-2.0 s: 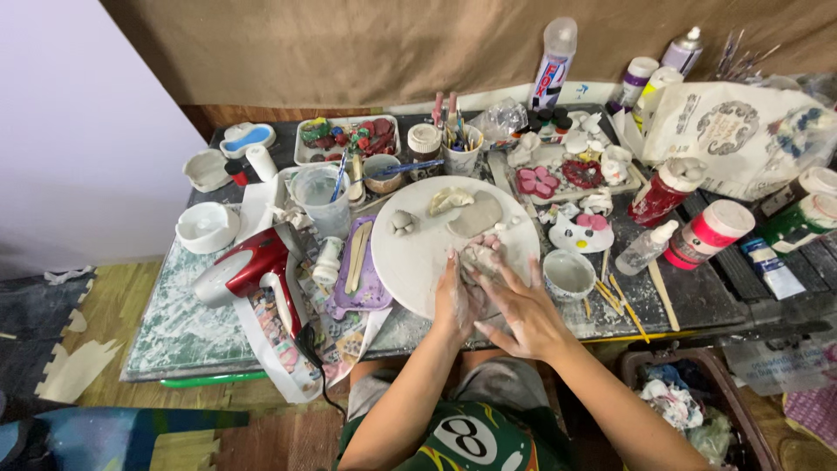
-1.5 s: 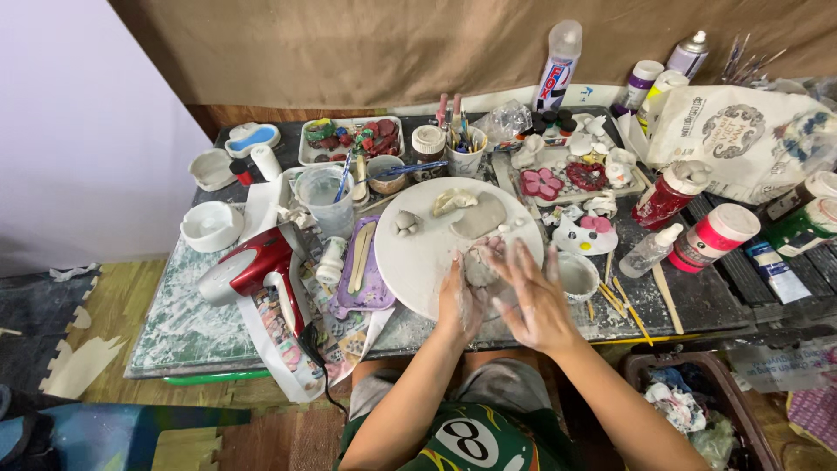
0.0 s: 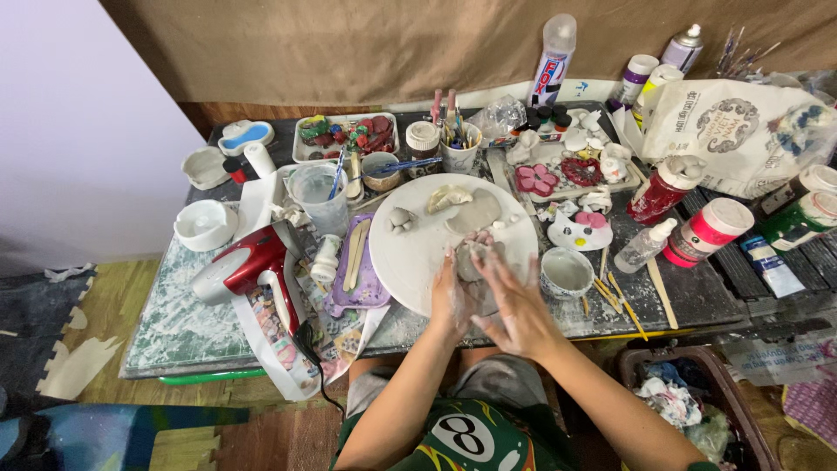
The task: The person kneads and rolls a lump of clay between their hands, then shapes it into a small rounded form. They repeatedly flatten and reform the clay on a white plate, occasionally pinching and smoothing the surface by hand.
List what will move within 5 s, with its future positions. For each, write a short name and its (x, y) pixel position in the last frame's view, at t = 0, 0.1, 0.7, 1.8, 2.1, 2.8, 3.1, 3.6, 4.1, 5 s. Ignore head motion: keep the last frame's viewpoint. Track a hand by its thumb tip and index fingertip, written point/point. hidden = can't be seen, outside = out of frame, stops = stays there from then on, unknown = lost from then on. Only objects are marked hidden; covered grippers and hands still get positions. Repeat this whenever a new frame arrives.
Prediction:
right hand: (473, 316)/(492, 257) (475, 309)/(503, 247) (445, 323)/(483, 254) (575, 277)/(571, 259) (475, 314)/(483, 258) (469, 327)/(482, 267) (453, 341)/(482, 276) (471, 312)/(506, 255) (470, 316)/(508, 261) (459, 324)/(486, 266)

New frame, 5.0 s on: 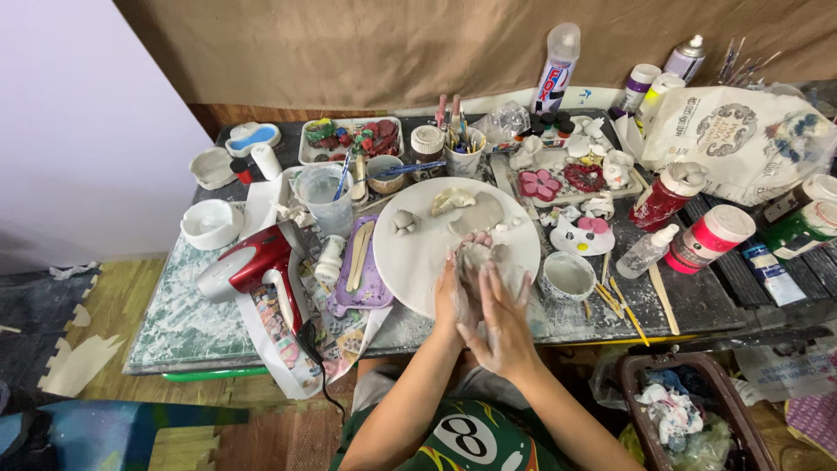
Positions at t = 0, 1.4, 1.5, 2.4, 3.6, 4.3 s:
right hand: (459, 324)/(487, 266) (462, 325)/(479, 272) (476, 313)/(496, 260) (494, 310)/(500, 256) (520, 302)/(530, 270) (480, 317)/(494, 262)

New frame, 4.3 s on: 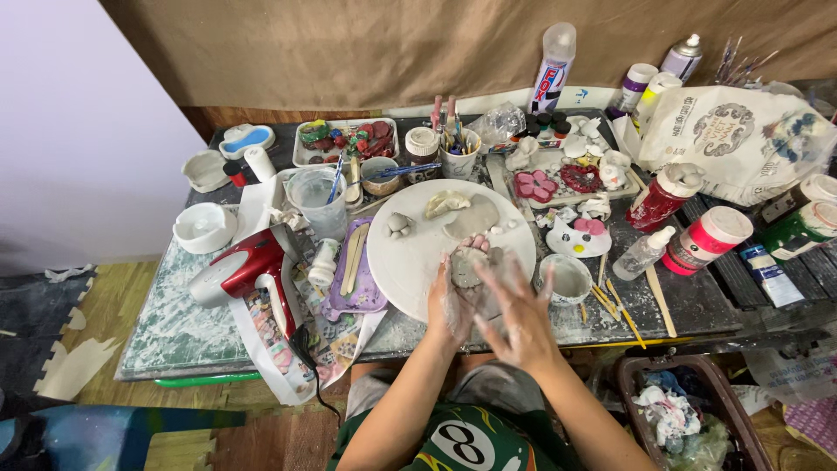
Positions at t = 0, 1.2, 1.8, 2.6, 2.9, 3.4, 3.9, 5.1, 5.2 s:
left hand: (441, 259)/(465, 248) (439, 261)/(471, 242) (443, 254)/(471, 240) (449, 255)/(469, 239) (446, 254)/(468, 244) (448, 256)/(472, 238) (443, 258)/(475, 242) (451, 260)/(482, 243) (449, 260)/(479, 249)
right hand: (476, 319)/(490, 264) (455, 337)/(479, 280) (458, 311)/(483, 256) (519, 291)/(528, 242) (523, 305)/(525, 260) (482, 313)/(488, 265) (482, 326)/(488, 275) (479, 320)/(485, 265) (481, 327)/(489, 272)

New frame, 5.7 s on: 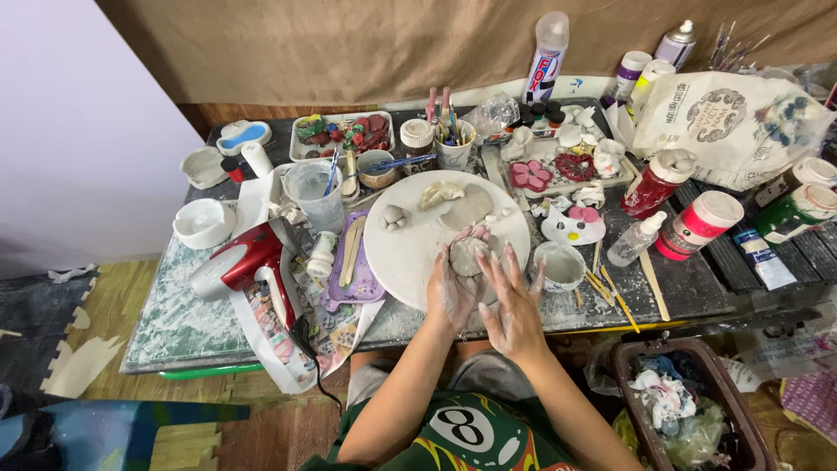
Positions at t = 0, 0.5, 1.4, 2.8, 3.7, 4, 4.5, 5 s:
left hand: (442, 243)/(471, 227) (440, 244)/(470, 227) (442, 245)/(473, 230) (445, 254)/(472, 236) (450, 250)/(480, 236) (448, 246)/(481, 237) (453, 244)/(491, 238) (455, 252)/(491, 242)
right hand: (479, 305)/(493, 256) (470, 319)/(476, 273) (476, 300)/(486, 251) (519, 308)/(534, 253) (490, 320)/(495, 270) (494, 328)/(493, 276) (507, 342)/(497, 278) (504, 345)/(492, 284)

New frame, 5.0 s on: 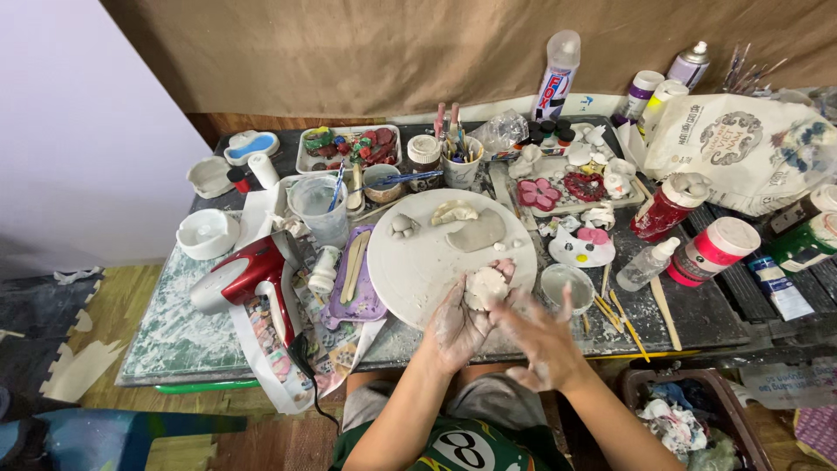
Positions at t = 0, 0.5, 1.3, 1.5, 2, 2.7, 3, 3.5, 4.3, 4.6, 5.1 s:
gray clay lump: (485, 288) (479, 289) (454, 281) (454, 282) (448, 284) stops
left hand: (460, 271)/(497, 263) (449, 270)/(485, 258) (456, 270)/(461, 261) (456, 265)/(458, 257) (429, 285)/(433, 267) (433, 283)/(434, 261) (429, 279)/(432, 261) (421, 279)/(394, 247) (423, 279)/(401, 249) (421, 281)/(402, 246) (445, 299)/(426, 245)
right hand: (508, 372)/(497, 308) (519, 348)/(517, 281) (518, 319)/(517, 286) (523, 316)/(520, 287) (458, 347)/(464, 300) (470, 321)/(470, 274) (452, 322)/(460, 270) (463, 308)/(459, 262) (453, 303)/(441, 263) (470, 298)/(456, 256) (495, 319)/(470, 277)

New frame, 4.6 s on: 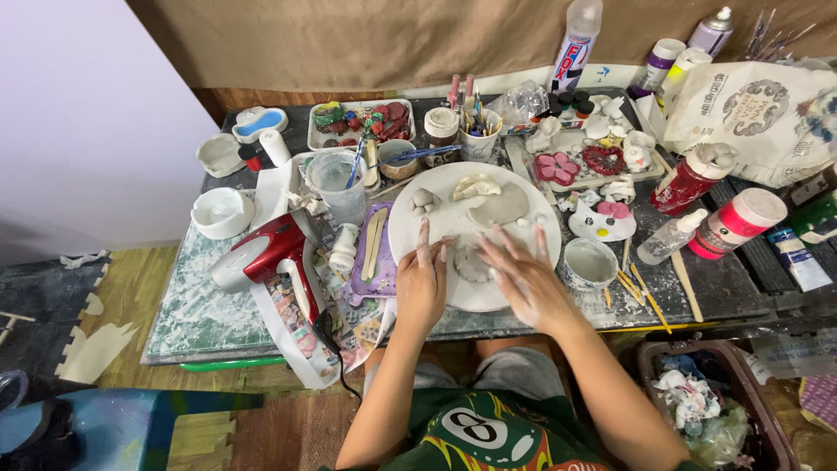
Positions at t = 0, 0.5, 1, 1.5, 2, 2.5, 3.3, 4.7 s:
gray clay lump: (472, 262) (470, 261) (475, 262) (474, 262) (468, 261) (467, 259) (466, 258) (490, 268)
left hand: (442, 256)/(423, 222) (466, 275)/(447, 221) (489, 284)/(465, 224) (486, 284)/(460, 221) (479, 285)/(450, 226) (484, 284)/(432, 226) (478, 278)/(453, 234) (473, 272)/(464, 238)
right hand: (493, 272)/(479, 231) (519, 293)/(491, 253) (522, 283)/(506, 241) (506, 284)/(498, 240) (482, 273)/(484, 226) (473, 266)/(474, 218) (468, 285)/(472, 226) (477, 287)/(490, 236)

